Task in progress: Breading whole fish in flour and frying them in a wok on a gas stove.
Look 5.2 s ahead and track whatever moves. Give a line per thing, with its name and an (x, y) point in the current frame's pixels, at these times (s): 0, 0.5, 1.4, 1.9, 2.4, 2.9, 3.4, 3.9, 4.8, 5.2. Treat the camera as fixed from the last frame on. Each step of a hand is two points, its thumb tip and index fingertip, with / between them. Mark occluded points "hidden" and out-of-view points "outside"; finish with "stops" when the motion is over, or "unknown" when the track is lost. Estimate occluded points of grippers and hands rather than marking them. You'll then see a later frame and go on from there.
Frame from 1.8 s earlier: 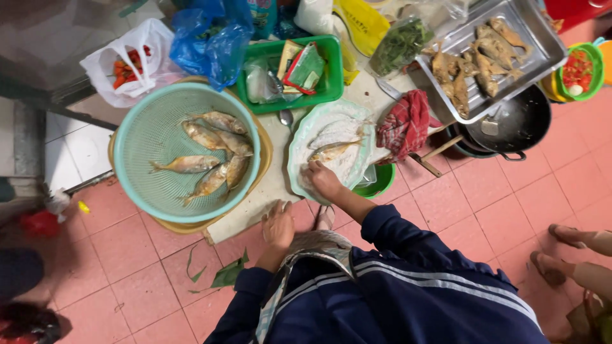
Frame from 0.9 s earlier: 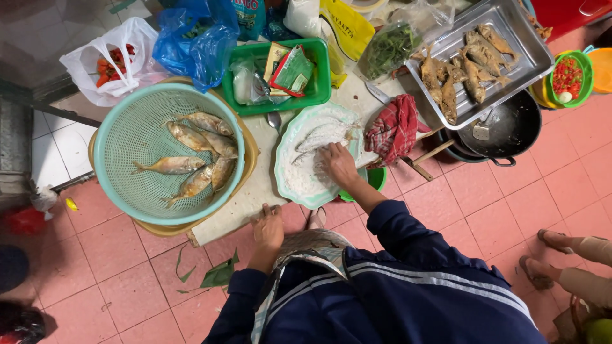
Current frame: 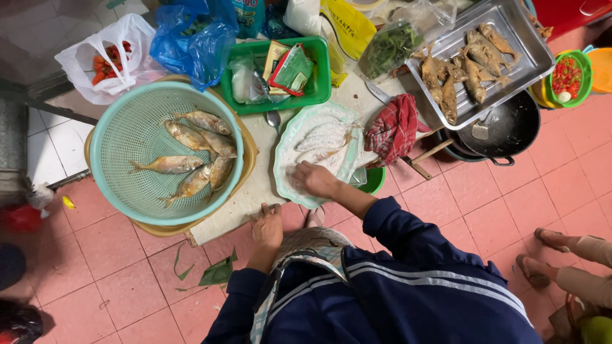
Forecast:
flour-coated whole fish: (320, 154) (315, 152) (315, 148) (314, 154) (312, 156) (310, 156) (316, 146) (318, 140) (324, 139) hidden
right hand: (303, 181)/(296, 173) (325, 162)/(317, 149) (310, 179)/(313, 172) (330, 158)/(327, 147) (315, 166)/(312, 155) (318, 163)/(315, 157) (318, 149)/(315, 144) (316, 158)/(313, 153) (335, 142)/(332, 131) (233, 142)/(218, 137)

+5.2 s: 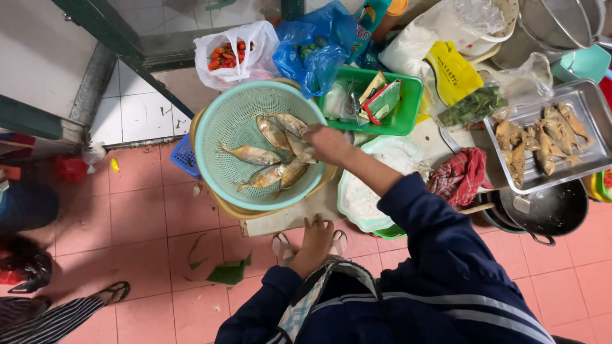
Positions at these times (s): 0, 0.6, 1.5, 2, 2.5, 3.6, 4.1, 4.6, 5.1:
small yellowish whole fish: (299, 146) (297, 140) (386, 189) (387, 186) (379, 185) stops
left hand: (332, 234)/(326, 222) (323, 231)/(324, 223) stops
right hand: (317, 150)/(306, 141) (306, 145)/(303, 142) (361, 185)/(362, 181) (365, 215)/(362, 203) (368, 209)/(374, 193) (380, 197)/(379, 182) (371, 191)/(368, 185) (364, 212)/(362, 205) (388, 197)/(390, 179)

